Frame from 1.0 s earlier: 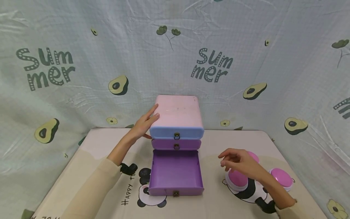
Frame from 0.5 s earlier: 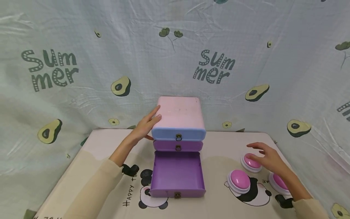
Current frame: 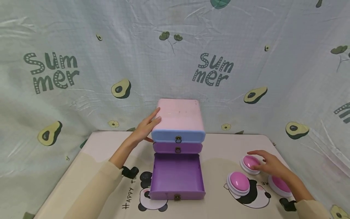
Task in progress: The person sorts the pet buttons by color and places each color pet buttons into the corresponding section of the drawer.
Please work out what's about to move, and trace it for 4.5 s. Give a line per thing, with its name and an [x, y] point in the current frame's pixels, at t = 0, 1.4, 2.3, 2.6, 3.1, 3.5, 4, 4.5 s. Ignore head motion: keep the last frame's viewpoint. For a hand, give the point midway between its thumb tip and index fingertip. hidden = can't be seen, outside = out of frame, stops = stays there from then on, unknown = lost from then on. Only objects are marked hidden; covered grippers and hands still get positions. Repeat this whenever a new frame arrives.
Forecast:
pink pet button with white base: [251, 164] [251, 164] [234, 155] [221, 155] [199, 164] [179, 169] [169, 175] [167, 179]
right hand: [246, 161] [245, 164] [230, 156] [218, 156] [197, 166] [177, 171] [165, 176] [163, 180]

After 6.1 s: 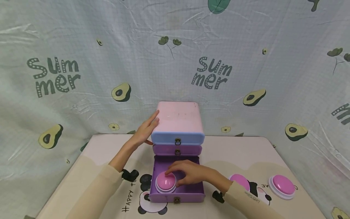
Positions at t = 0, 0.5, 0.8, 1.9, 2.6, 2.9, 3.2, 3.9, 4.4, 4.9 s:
pink pet button with white base: [238, 184] [238, 184] [238, 184] [238, 186] [237, 187] [235, 184] [229, 176] [203, 168] [190, 170] [186, 173]
right hand: [169, 180] [191, 173] [205, 171] [232, 182] [232, 185] [229, 181] [223, 174] [198, 168] [185, 171] [180, 173]

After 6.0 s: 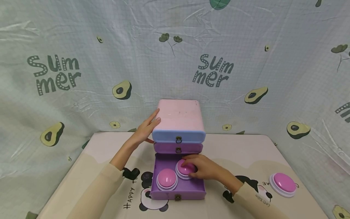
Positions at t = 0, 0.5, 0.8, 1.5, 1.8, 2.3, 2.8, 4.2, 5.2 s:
pink pet button with white base: [283, 184] [283, 184] [283, 184] [283, 184] [283, 184] [283, 184] [283, 184] [278, 181] [230, 160]
right hand: [183, 170] [182, 169] [182, 168] [193, 163] [207, 158] [238, 159] [262, 167] [271, 176] [223, 160]

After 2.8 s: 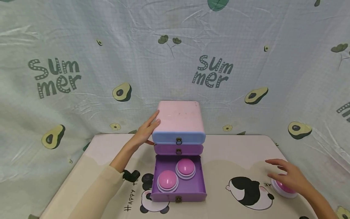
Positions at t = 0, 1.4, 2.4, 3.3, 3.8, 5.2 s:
pink pet button with white base: [285, 186] [280, 181] [230, 160] [193, 177] [192, 180] [190, 183]
right hand: [264, 168] [272, 177] [223, 161] [186, 176] [184, 179] [186, 183]

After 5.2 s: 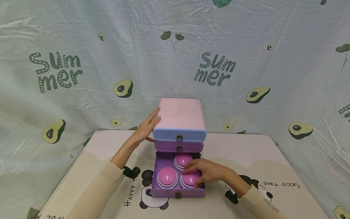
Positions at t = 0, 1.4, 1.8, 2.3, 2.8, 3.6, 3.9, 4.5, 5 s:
purple plastic drawer: [178, 177] [178, 177] [178, 177] [178, 177] [178, 177] [179, 177] [179, 176] [178, 171] [178, 167]
right hand: [186, 181] [180, 198] [180, 203] [177, 204] [177, 206] [174, 202] [173, 199] [173, 188] [172, 178]

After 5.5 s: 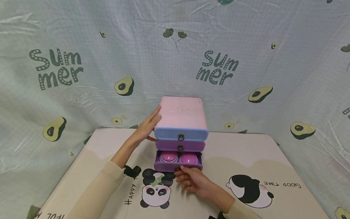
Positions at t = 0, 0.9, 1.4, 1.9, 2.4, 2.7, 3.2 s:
purple plastic drawer: [178, 162] [179, 158] stops
right hand: [174, 171] [174, 162] stops

